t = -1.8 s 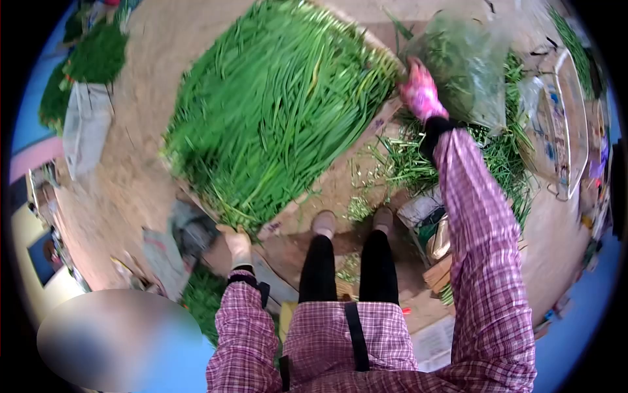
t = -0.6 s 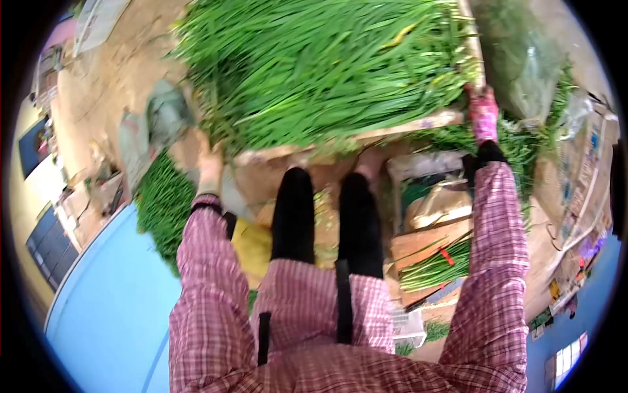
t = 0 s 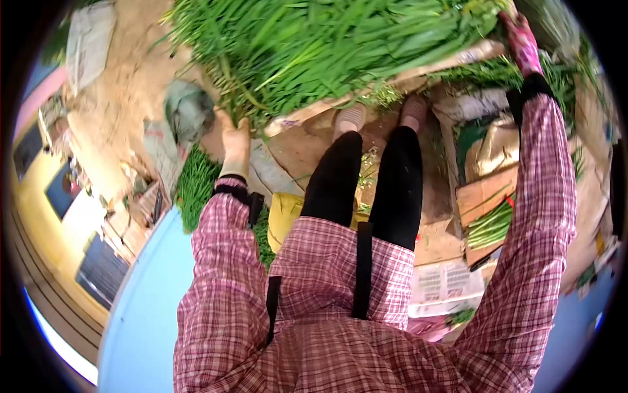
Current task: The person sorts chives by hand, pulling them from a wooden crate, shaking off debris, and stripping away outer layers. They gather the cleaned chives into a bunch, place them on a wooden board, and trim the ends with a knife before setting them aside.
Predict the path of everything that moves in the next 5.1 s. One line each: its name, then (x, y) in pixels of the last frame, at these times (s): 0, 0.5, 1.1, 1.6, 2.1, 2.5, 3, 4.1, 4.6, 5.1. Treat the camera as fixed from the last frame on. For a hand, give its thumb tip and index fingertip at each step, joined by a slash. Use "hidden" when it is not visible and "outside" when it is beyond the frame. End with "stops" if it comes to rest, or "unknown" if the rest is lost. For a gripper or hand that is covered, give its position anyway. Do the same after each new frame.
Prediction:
crate full of chives: (329, 39) (280, 31) outside outside outside outside outside outside (336, 5) (343, 13)
left hand: (246, 121)/(217, 109) (244, 119)/(225, 110) (272, 187)/(274, 182) (276, 170)/(275, 165) (306, 164)/(305, 156) (345, 235)/(348, 217) (279, 142)/(267, 132) (306, 142)/(297, 142) (286, 145)/(282, 147) (278, 181)/(265, 167)
right hand: (500, 14)/(511, 12) (459, 166)/(464, 145) (473, 265)/(469, 259) (381, 250)/(376, 250) (421, 266)/(421, 261) (434, 305)/(438, 298) (405, 281)/(411, 270) (425, 62)/(428, 65) (409, 88)/(411, 84) (428, 91)/(426, 85)

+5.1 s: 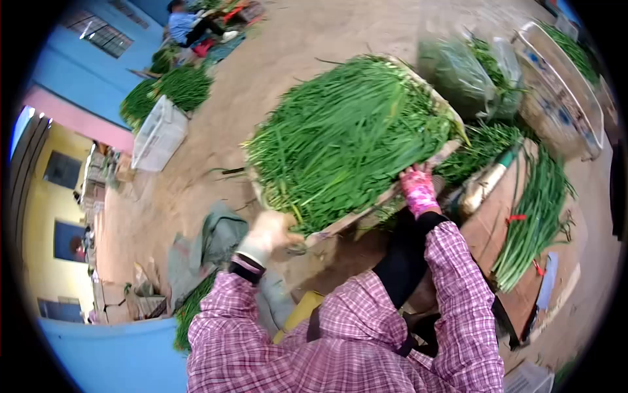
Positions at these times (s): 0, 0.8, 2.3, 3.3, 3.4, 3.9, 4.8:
handful of chives: hidden hidden (406, 82) (410, 97) (417, 107) (416, 123) (402, 135)
left hand: (303, 240)/(295, 228) (322, 253)/(315, 255) (413, 93)/(400, 79) (414, 108)/(410, 85) (416, 122)/(416, 96) (403, 98)/(407, 95) (394, 134)/(404, 132)
right hand: (409, 177)/(407, 174) (403, 183)/(406, 183) (434, 191)/(436, 182) (406, 104)/(427, 86) (415, 102)/(423, 94) (452, 128)/(432, 112) (427, 129)/(434, 118)

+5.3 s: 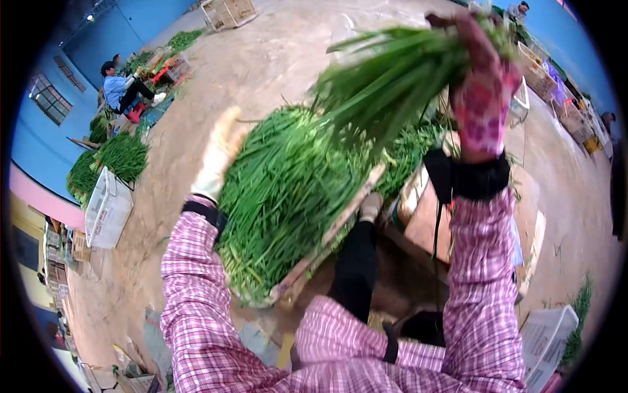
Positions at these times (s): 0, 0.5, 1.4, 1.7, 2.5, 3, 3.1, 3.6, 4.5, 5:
handful of chives: (412, 69) (428, 337) (395, 331) (401, 341) (436, 347) (438, 323) (433, 329) (425, 373) (463, 359) (419, 331)
left hand: (249, 129)/(243, 108) (490, 367)/(493, 324) (405, 319)/(405, 300) (322, 311)/(327, 305) (319, 308)/(322, 304) (347, 225)/(347, 223) (347, 233)/(346, 232) (392, 233)/(385, 227) (460, 277)/(492, 283) (426, 350)/(432, 331)
right hand: (449, 46)/(447, 23) (521, 274)/(521, 257) (465, 299)/(460, 298) (475, 306)/(471, 302) (500, 316)/(494, 307) (489, 301)/(483, 296) (490, 310)/(485, 304) (499, 382)/(500, 378) (532, 324)/(531, 308) (473, 299)/(461, 291)

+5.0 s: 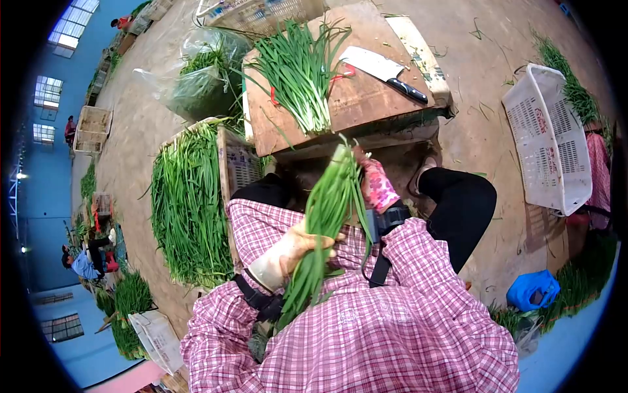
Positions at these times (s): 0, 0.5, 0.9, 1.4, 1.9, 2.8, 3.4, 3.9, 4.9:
handful of chives: (322, 226) (291, 223) (296, 225) (296, 220) (294, 219) (282, 213) (317, 198) (303, 211) (278, 234)
left hand: (330, 241)/(333, 217) (303, 242)/(302, 210) (306, 248)/(306, 222) (301, 242)/(305, 226) (297, 245)/(302, 228) (270, 241)/(272, 199) (287, 233)/(299, 192) unknown
right hand: (364, 151)/(351, 154) (375, 167)/(368, 164) (363, 159)/(366, 154) (341, 190)/(352, 179) (352, 185)/(353, 177) (375, 166)/(371, 151) (366, 169)/(368, 157) unknown

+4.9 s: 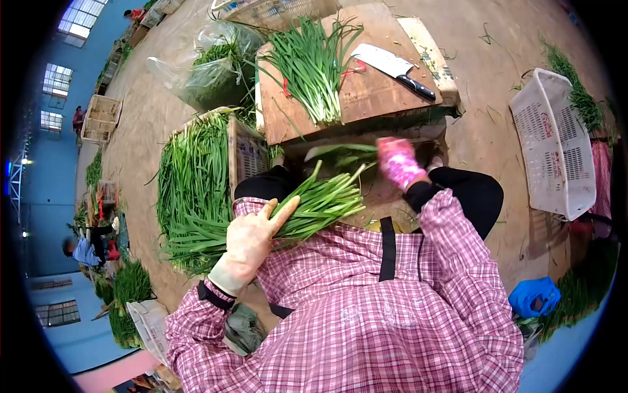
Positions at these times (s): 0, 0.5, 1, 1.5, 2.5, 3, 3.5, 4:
left hand: (265, 227)/(295, 197) (265, 226)/(297, 198) (263, 220)/(298, 190) (263, 220)/(299, 189) (274, 227)/(301, 190) (276, 228)/(306, 189) (274, 226)/(303, 187) (273, 227)/(300, 187)
right hand: (383, 156)/(384, 154) (367, 165)/(363, 161) (388, 149)/(385, 149) (386, 158)/(386, 157) (372, 178)/(374, 175) (346, 184)/(346, 185) (349, 193)/(352, 188) (357, 175)/(356, 171)

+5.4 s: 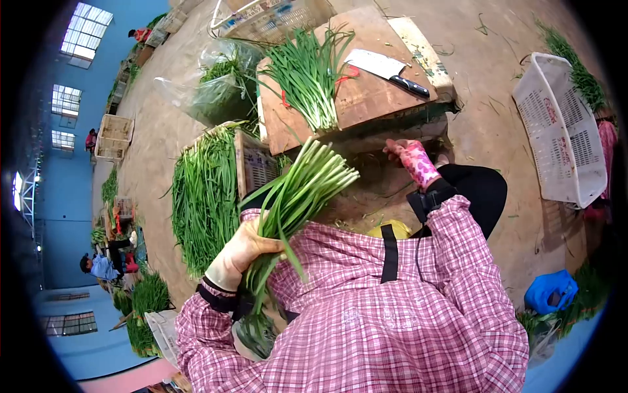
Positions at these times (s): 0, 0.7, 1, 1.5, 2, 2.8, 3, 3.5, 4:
handful of chives: (285, 214) (297, 218) (301, 219) (302, 216) (295, 212) (295, 208) (294, 209) (283, 212) (284, 213)
left hand: (284, 246)/(287, 220) (304, 243)/(304, 226) (305, 242)/(305, 228) (305, 240)/(305, 228) (301, 231)/(300, 221) (304, 231)/(299, 215) (302, 229)/(299, 215) (282, 224)/(290, 221) (290, 232)/(298, 228)
right hand: (386, 142)/(386, 153) (334, 185)/(335, 165) (330, 186)/(331, 169) (372, 148)/(373, 141) (332, 201)/(331, 207) (311, 203)/(315, 192) (319, 222)/(315, 218) (350, 169)/(349, 161) (383, 140)/(387, 138)

